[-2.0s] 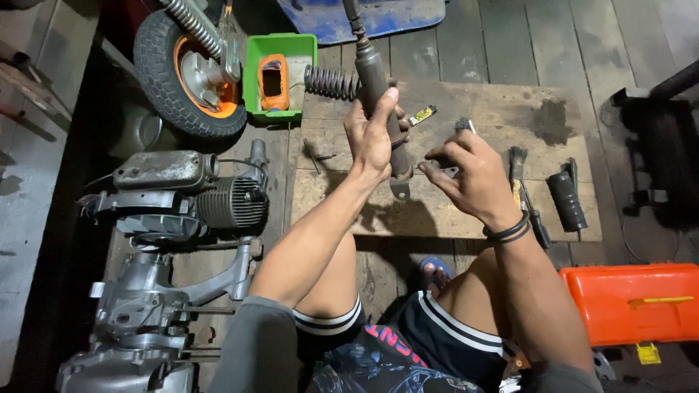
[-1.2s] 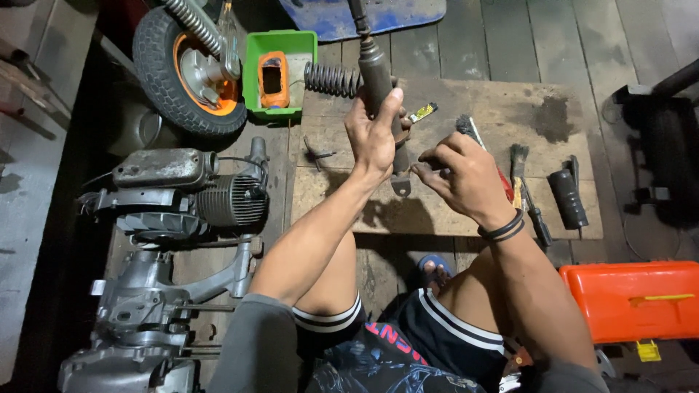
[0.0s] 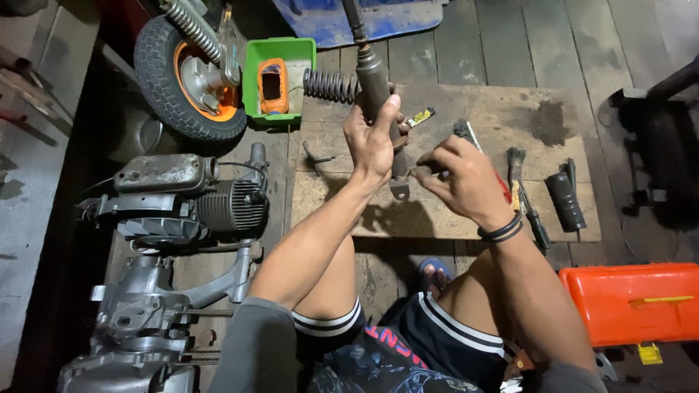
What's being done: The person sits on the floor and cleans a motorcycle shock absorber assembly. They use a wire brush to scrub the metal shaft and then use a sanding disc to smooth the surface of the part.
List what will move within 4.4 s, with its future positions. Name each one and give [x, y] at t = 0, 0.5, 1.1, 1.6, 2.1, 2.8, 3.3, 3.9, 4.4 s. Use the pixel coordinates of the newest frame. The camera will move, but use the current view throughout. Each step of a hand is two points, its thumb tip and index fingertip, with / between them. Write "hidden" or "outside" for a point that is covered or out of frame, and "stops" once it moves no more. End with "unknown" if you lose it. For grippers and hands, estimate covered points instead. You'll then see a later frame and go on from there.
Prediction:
left hand: [394, 96]/[388, 101] [393, 96]/[387, 97] [397, 95]/[390, 98] [398, 96]/[391, 102] [394, 97]/[387, 104] [395, 97]/[388, 103] [391, 94]/[385, 105] [386, 90]/[380, 99] [381, 89]/[378, 100]

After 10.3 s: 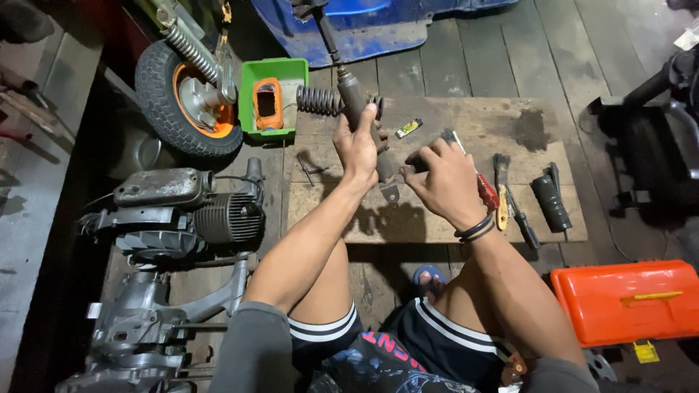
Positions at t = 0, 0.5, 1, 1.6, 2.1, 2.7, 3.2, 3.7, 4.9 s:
dark rolled sandpaper piece: [417, 164] [417, 170] [431, 166] [418, 172] [419, 171] [412, 172] [418, 170] [419, 172] [414, 180]
left hand: [371, 106]/[367, 115] [367, 100]/[368, 114] [368, 106]/[375, 105] [363, 98]/[373, 114] [372, 106]/[369, 117] [358, 101]/[361, 115] [357, 100]/[358, 114] [364, 101]/[366, 116] [369, 105]/[370, 122]

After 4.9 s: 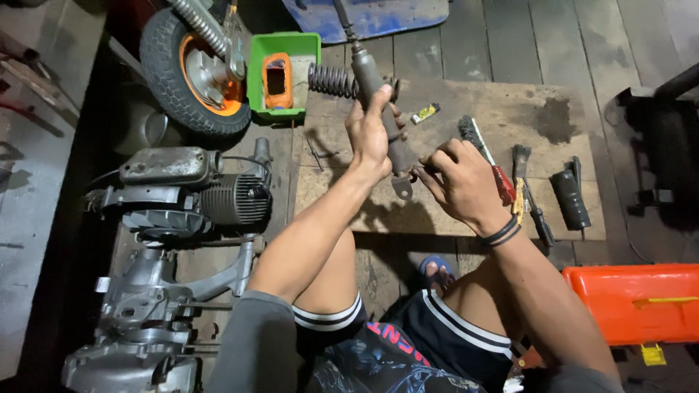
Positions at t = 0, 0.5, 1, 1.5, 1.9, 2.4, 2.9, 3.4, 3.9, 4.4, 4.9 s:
grey metal shock absorber: [378, 103] [376, 100] [379, 101] [377, 101] [376, 100] [382, 102] [387, 102] [392, 105] [391, 100] [382, 106] [394, 114]
dark rolled sandpaper piece: [430, 169] [438, 163] [435, 168] [439, 163] [435, 165] [438, 167] [444, 163] [444, 162] [434, 166] [495, 208] hidden
left hand: [387, 86]/[387, 105] [384, 84]/[383, 99] [390, 87]/[388, 102] [387, 85]/[386, 102] [389, 86]/[387, 102] [394, 88]/[392, 104] [398, 89]/[395, 99] [406, 93]/[399, 99] [410, 89]/[402, 93] [400, 95]/[391, 97] [411, 97]/[405, 104]
right hand: [422, 168]/[432, 167] [426, 160]/[433, 158] [423, 165]/[430, 162] [427, 161]/[431, 159] [423, 165]/[429, 162] [427, 165]/[434, 164] [432, 162]/[437, 160] [432, 161]/[440, 162] [422, 169]/[429, 164] [497, 214]/[499, 210] [458, 188]/[468, 162]

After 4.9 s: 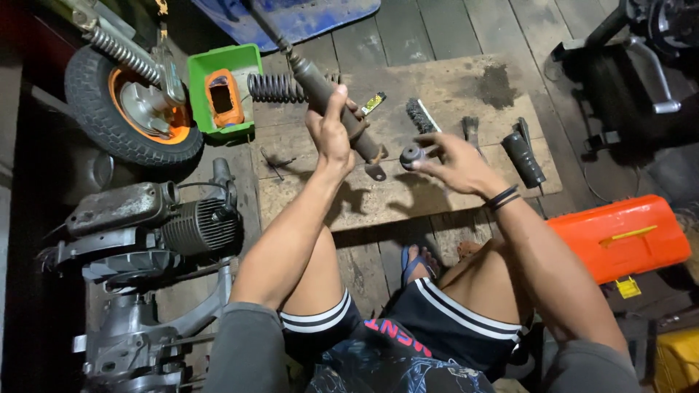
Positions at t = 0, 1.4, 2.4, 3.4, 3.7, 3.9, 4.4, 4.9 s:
grey metal shock absorber: [331, 106] [450, 125] [396, 131] [399, 118] [399, 121] [386, 119] [353, 91] [344, 103]
dark rolled sandpaper piece: hidden [447, 166] hidden hidden hidden hidden [443, 153] [470, 131]
left hand: [342, 86]/[340, 94] [439, 136]/[433, 107] [377, 113]/[373, 85] [366, 92]/[361, 83] [402, 110]/[387, 73] [393, 92]/[380, 75] [381, 92]/[375, 95] [359, 100]/[365, 110]
right hand: [410, 165]/[416, 139] [451, 154]/[460, 154] [415, 169]/[429, 153] [431, 148]/[423, 141] [433, 139]/[419, 154] [428, 131]/[411, 136] [447, 148]/[455, 162] [460, 153]/[472, 140]

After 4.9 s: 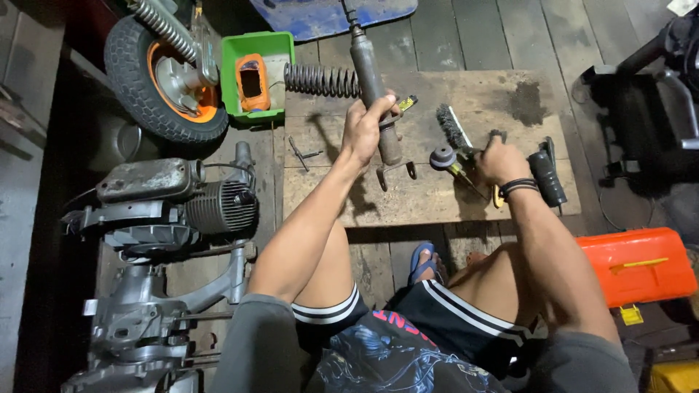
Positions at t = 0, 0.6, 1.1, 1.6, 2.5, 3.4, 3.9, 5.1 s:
grey metal shock absorber: [375, 96] [373, 90] [324, 107] [295, 101] [297, 91] [282, 95] [282, 95] [289, 99]
dark rolled sandpaper piece: [496, 139] [469, 114] [408, 148] [410, 146] [382, 144] [378, 150] [370, 149] [380, 145]
left hand: [391, 95]/[395, 106] [393, 99]/[385, 81] [351, 120]/[341, 112] [317, 109]/[305, 99] [321, 98]/[313, 98] [306, 97]/[298, 96] [309, 100]/[302, 99] [315, 109]/[303, 85]
right hand: [483, 160]/[497, 148] [481, 131]/[480, 125] [391, 174]/[385, 143] [396, 169]/[392, 149] [357, 148]/[368, 149] [365, 145]/[372, 149] [349, 149]/[355, 152] [363, 145]/[369, 148]

